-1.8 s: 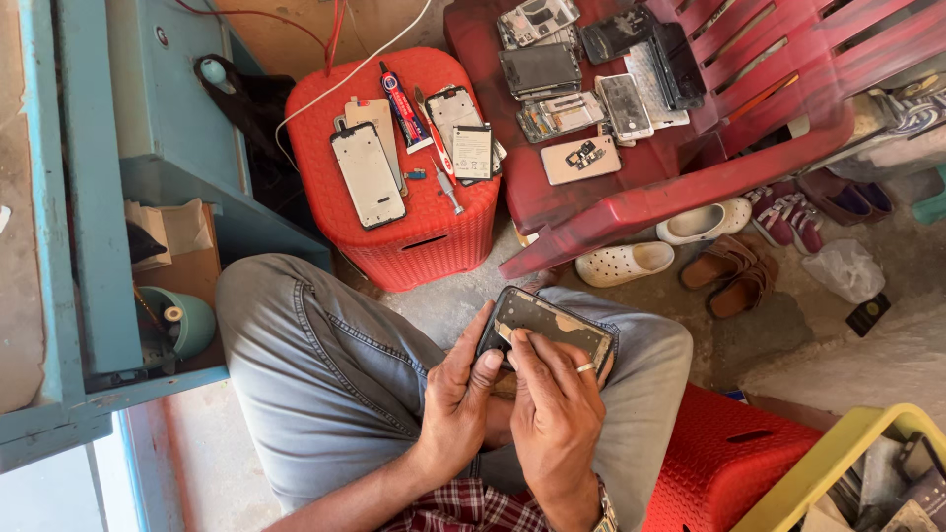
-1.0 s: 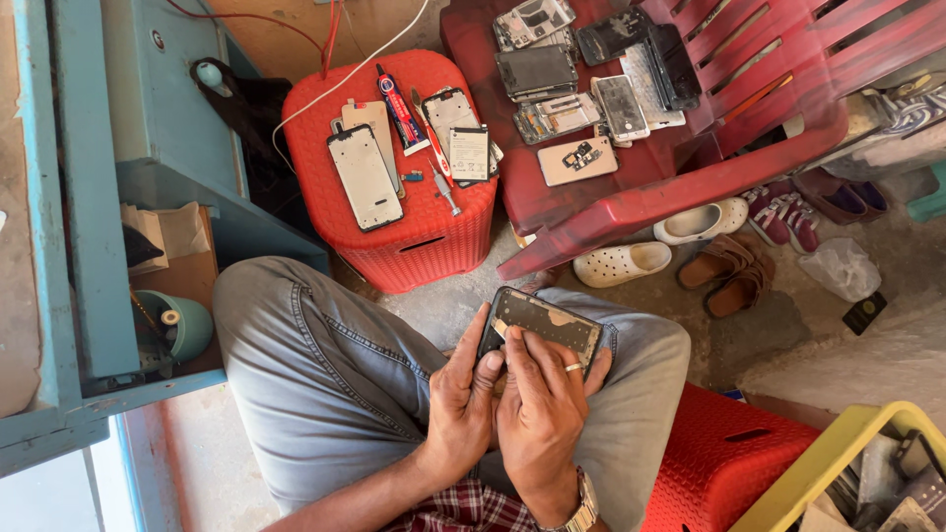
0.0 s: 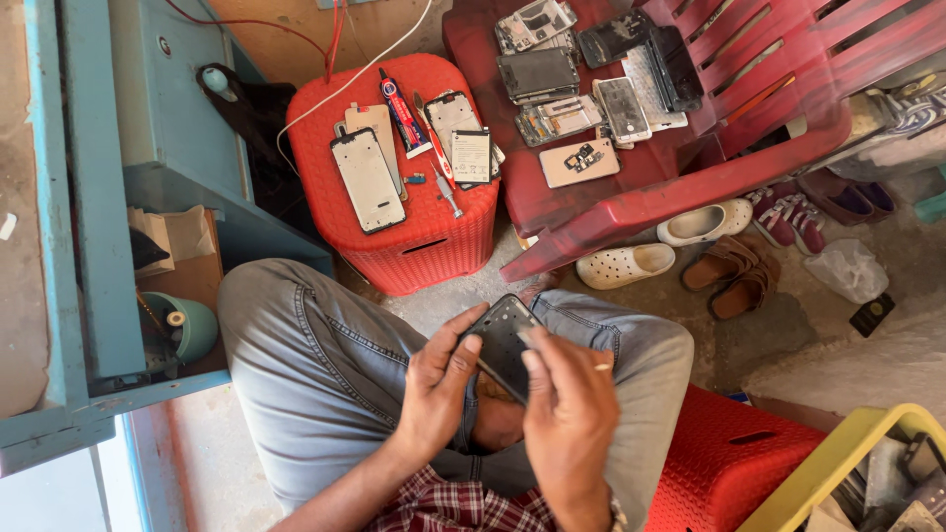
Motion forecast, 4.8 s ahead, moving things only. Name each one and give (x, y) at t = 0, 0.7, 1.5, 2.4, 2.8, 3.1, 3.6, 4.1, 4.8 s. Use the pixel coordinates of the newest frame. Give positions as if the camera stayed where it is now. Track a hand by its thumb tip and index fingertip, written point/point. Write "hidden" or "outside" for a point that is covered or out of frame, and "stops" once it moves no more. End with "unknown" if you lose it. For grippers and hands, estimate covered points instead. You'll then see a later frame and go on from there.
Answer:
black phone chassis frame: (511, 347) (507, 409) (509, 412) (521, 413) (522, 412) (522, 408) (523, 404) (527, 396) (535, 399)
silver and red utility knife: (541, 360) (583, 389) (585, 392) (605, 392) (606, 390) (606, 389) (608, 393) (610, 398) (628, 396)
left hand: (475, 341)/(481, 310) (490, 350)/(489, 326) (490, 350)/(486, 342) (450, 337)/(460, 336) (449, 334)/(460, 336) (456, 341)/(459, 333) (455, 345)/(457, 340) (466, 360)/(461, 356) (466, 365)/(466, 363)
right hand: (526, 355)/(535, 328) (538, 377)/(534, 364) (537, 377)/(531, 369) (555, 377)/(549, 367) (557, 375)/(550, 368) (556, 376)/(549, 365) (561, 377)/(553, 362) (559, 383)/(552, 365) (575, 384)/(569, 370)

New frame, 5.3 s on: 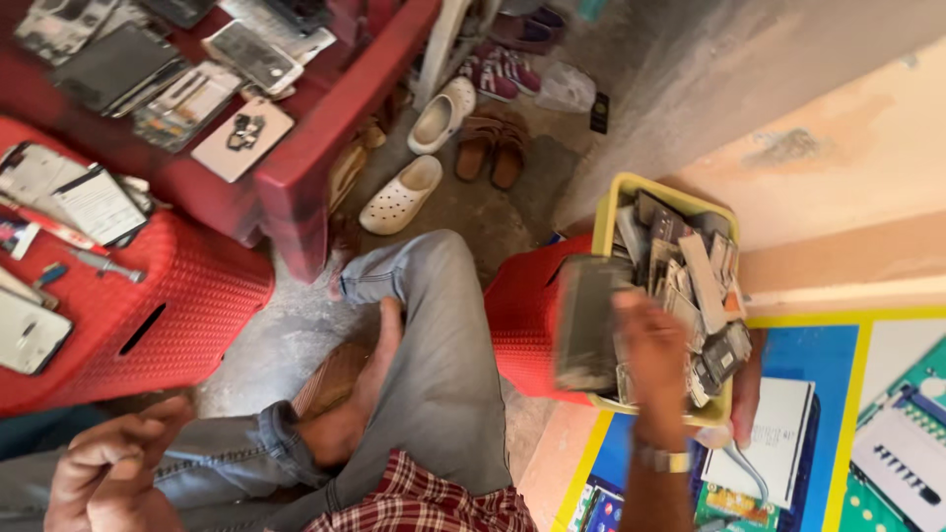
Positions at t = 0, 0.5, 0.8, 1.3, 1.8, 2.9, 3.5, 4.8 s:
black phone chassis frame: (591, 324) (709, 334) (700, 330) hidden hidden hidden hidden hidden
silver and red utility knife: (625, 332) (766, 327) (697, 334) (543, 349) (308, 372) (301, 382) (306, 388) (205, 299)
left hand: (123, 455)/(135, 467) (114, 462)/(154, 424) (155, 429)/(159, 423) (174, 442)/(181, 435) (227, 426)/(226, 421) (223, 443)/(235, 438) (230, 445)/(245, 437) (147, 430)/(149, 423)
right hand: (625, 301)/(623, 317) (740, 316)/(741, 323) (744, 287)/(743, 305) (484, 316)/(472, 296) (272, 405)/(268, 384) (261, 419)/(261, 418) (266, 422)/(263, 413) (183, 321)/(186, 313)

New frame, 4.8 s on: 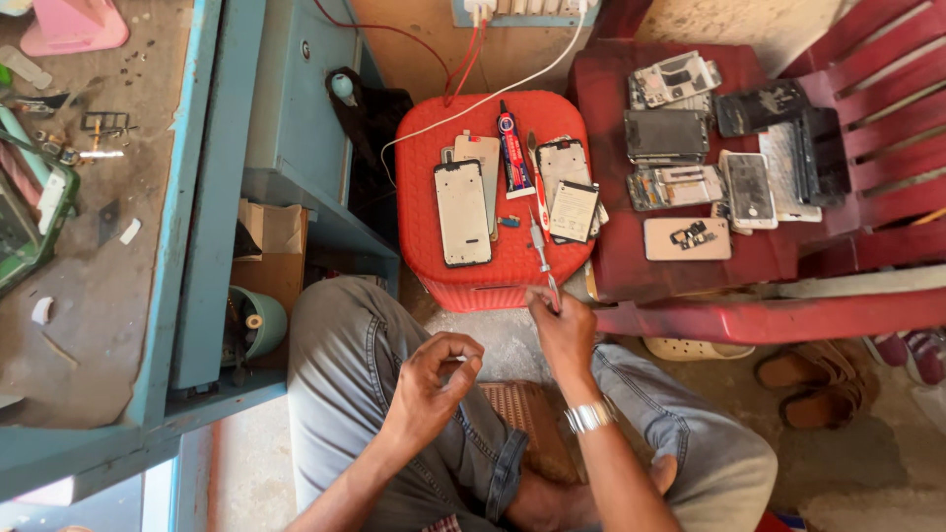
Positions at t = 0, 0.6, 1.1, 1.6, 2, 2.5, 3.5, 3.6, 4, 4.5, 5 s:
silver and red utility knife: (554, 294) (518, 259) (561, 229) (528, 217) (587, 235) (607, 256) (590, 409) (587, 412) (587, 421) stops
tiny thin dark phone part: hidden hidden hidden hidden hidden hidden (545, 414) (545, 418) (539, 432) stops
left hand: (475, 361)/(475, 354) (469, 358)/(470, 347) (445, 316)/(450, 313) (457, 244)/(450, 240) (494, 239)/(494, 244) (516, 230)/(512, 225) (533, 426)/(545, 411) (532, 428)/(541, 421) (526, 438)/(532, 434) (527, 443)/(534, 437) (531, 447)/(535, 439)
right hand: (531, 295)/(533, 288) (508, 255)/(513, 243) (540, 229)/(538, 231) (531, 236)/(528, 206) (588, 239)/(599, 219) (607, 274)/(600, 260) (550, 428)/(547, 424) (548, 432)/(545, 425) (547, 442)/(549, 429) stops

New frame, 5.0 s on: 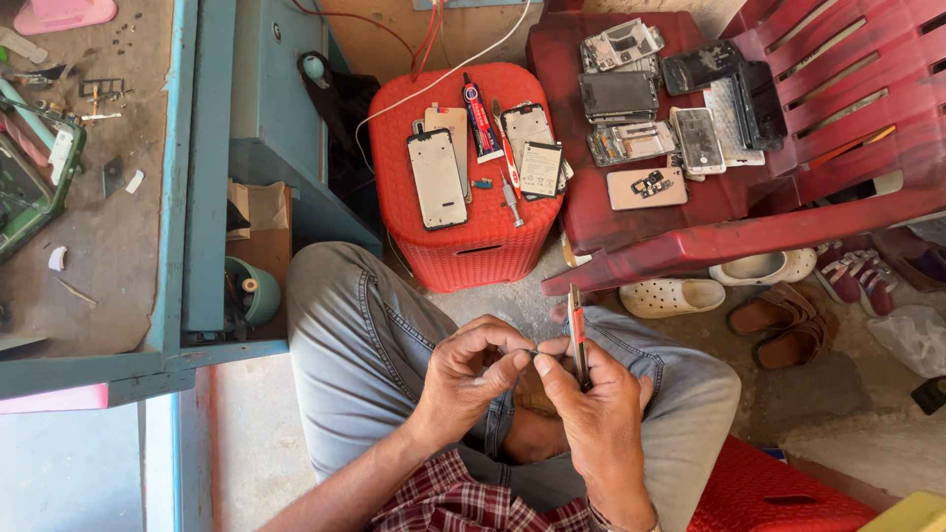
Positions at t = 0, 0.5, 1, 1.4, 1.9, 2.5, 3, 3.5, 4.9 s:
silver and red utility knife: (578, 338) (576, 337) (576, 341) (578, 346) (579, 349) (580, 350) (559, 378) (561, 383) (600, 422)
right hand: (539, 361)/(543, 353) (540, 360)/(541, 353) (541, 360)/(539, 358) (544, 363)/(540, 358) (543, 366)/(539, 361) (546, 367)/(544, 361) (538, 372)/(552, 365) (530, 378)/(544, 372) (587, 413)/(581, 388)

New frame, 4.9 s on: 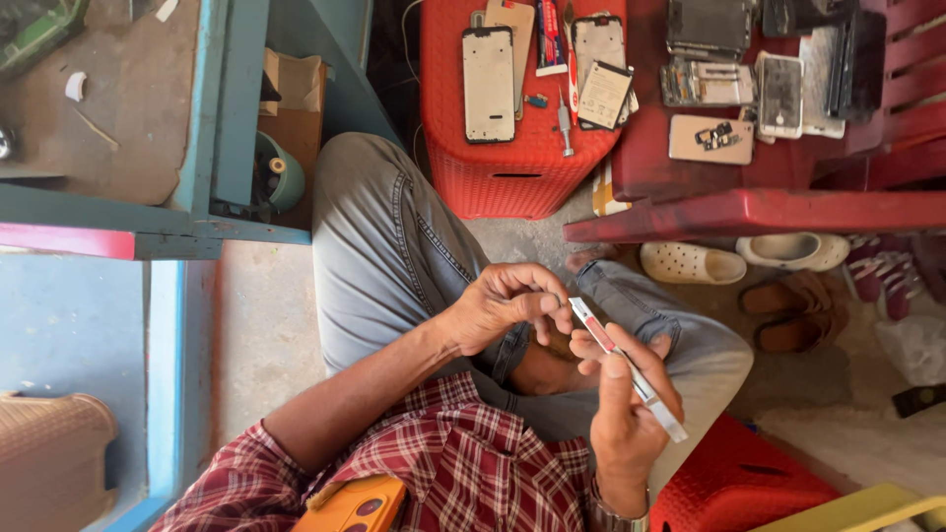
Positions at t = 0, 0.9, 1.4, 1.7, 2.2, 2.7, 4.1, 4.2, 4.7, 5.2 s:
silver and red utility knife: (627, 369) (617, 368) (616, 321) (616, 320) (603, 328) (602, 326) (644, 353) (646, 360) stops
left hand: (546, 299)/(561, 302) (545, 301)/(561, 307) (553, 323)/(563, 316) (555, 326)/(564, 311) (556, 323)/(559, 311) stops
right hand: (615, 358)/(611, 333) (585, 340)/(590, 319) (575, 325)/(565, 322) (573, 325)/(567, 324) (572, 325)/(577, 324) (571, 327)/(574, 327) (628, 343)/(629, 334) (627, 350)/(629, 340) (628, 357)/(620, 336) (620, 353)/(614, 334)

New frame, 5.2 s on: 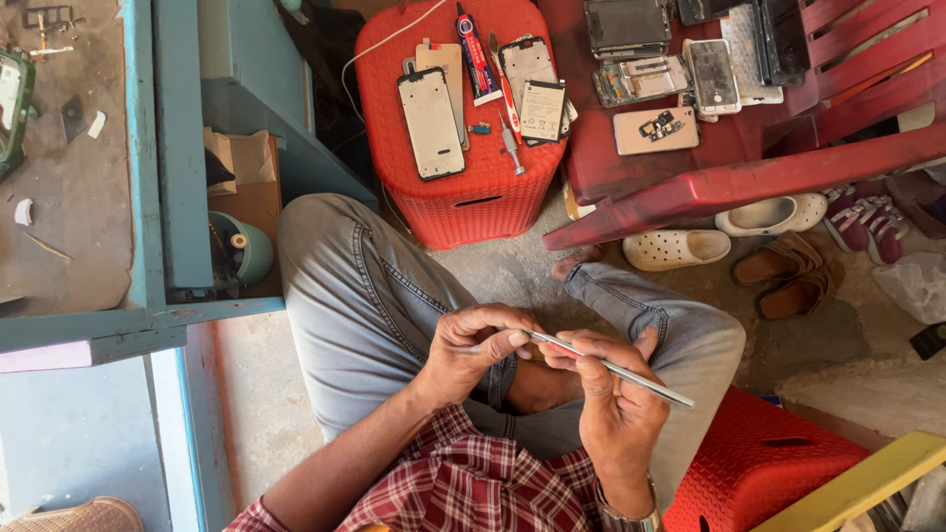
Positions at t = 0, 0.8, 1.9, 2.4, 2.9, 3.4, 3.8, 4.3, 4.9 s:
silver and red utility knife: (610, 366) (612, 384) (581, 363) (589, 358) (591, 360) stops
left hand: (517, 337)/(528, 329) (517, 336)/(532, 340) (523, 345)/(542, 352) (520, 338)/(539, 347) stops
right hand: (584, 357)/(577, 339) (576, 364)/(578, 347) (541, 345)/(555, 313) (546, 345)/(563, 311) (548, 349)/(568, 313) (547, 348)/(567, 313) (548, 348)/(569, 312) stops

